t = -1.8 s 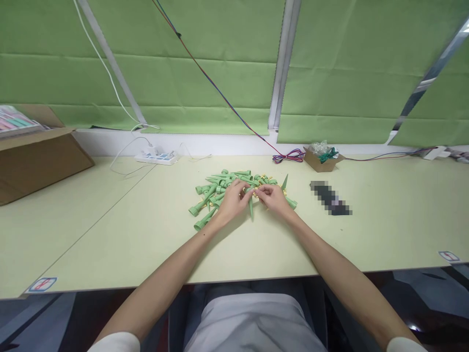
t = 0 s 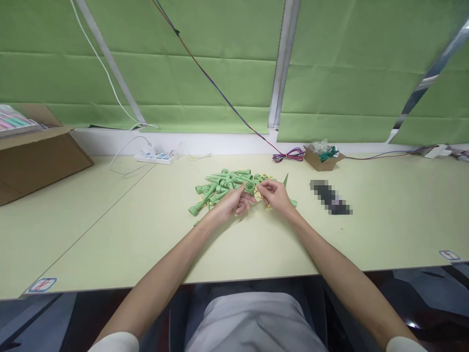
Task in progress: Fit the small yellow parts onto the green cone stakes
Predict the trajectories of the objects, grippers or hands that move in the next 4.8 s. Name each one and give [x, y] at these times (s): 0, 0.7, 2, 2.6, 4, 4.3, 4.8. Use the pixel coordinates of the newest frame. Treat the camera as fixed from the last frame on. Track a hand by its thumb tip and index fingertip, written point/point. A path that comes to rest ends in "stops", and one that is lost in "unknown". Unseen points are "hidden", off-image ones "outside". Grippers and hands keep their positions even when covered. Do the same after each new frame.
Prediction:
left hand: [249, 180]/[255, 201] [258, 190]/[250, 198] [252, 187]/[249, 190] [256, 184]/[257, 200] [254, 195]/[257, 189] [253, 194]/[250, 188] [256, 185]/[257, 199]

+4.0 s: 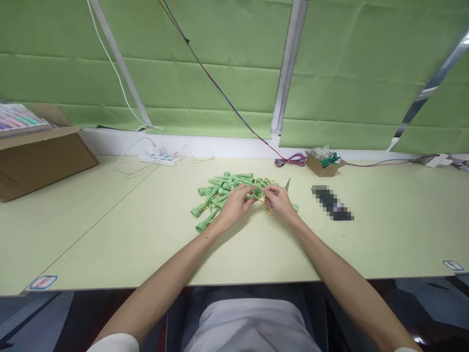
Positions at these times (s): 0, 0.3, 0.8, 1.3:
left hand: [256, 199]/[260, 192] [255, 197]/[253, 191] [258, 188]/[260, 202] [262, 196]/[257, 203]

